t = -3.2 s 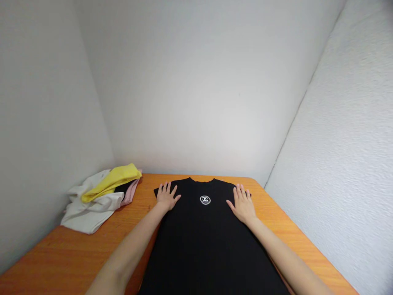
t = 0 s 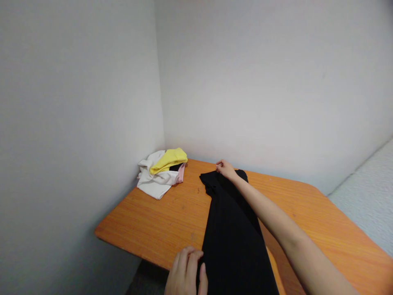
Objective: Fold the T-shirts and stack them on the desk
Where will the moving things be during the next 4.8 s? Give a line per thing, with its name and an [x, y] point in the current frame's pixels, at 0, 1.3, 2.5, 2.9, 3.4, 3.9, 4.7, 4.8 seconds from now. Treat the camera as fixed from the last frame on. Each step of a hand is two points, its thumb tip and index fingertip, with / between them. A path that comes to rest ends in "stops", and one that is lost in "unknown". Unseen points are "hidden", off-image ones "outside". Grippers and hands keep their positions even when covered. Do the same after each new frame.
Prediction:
black T-shirt with white logo: [233, 234] [238, 223] [263, 224] [287, 254] [270, 255] [270, 259] [259, 224] [265, 227]
left hand: [201, 266]/[204, 256] [208, 177]/[202, 177] [239, 196]/[238, 187] [236, 187]/[235, 179] [206, 285]/[236, 276] unknown
right hand: [217, 166]/[216, 165] [217, 195]/[224, 181] [209, 254]/[208, 223] outside outside/[268, 284] outside [259, 198]/[259, 197] [256, 198]/[257, 192]

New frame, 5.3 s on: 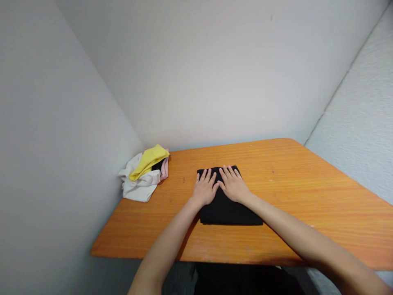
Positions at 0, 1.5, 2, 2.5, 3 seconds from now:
black T-shirt with white logo: [227, 203] outside [333, 192] stops
yellow T-shirt: [149, 160] [149, 160] [149, 160] [151, 156] [210, 186]
left hand: [219, 184]/[216, 174] outside/[357, 210] [255, 197]/[241, 177] [138, 162]/[142, 163] [172, 161]/[174, 164]
right hand: [219, 183]/[221, 170] [349, 204]/[348, 182] unknown

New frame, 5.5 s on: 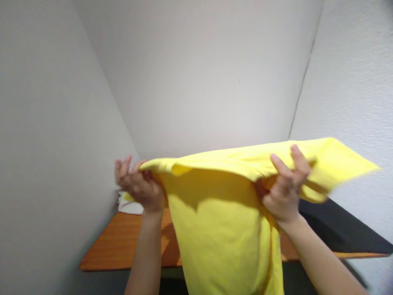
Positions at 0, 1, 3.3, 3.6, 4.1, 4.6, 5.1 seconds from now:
yellow T-shirt: [224, 217] [222, 219] [214, 228] [214, 231] [208, 225] [210, 231] [210, 227]
left hand: [157, 162]/[154, 154] [195, 182]/[190, 177] unknown
right hand: [250, 170]/[256, 148] [232, 188]/[236, 180] [182, 170]/[185, 168] [185, 171]/[186, 167] [246, 273]/[244, 266] [260, 290]/outside [247, 269]/[243, 265]

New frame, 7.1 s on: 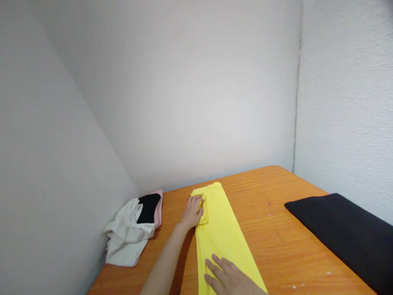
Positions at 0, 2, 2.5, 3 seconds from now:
yellow T-shirt: [222, 239] [235, 294] [224, 263] [231, 270]
left hand: [203, 210]/[204, 201] outside [187, 232]/[192, 237] unknown
right hand: [214, 293]/[204, 278] outside [238, 230]/[248, 243] [259, 258]/[260, 255]

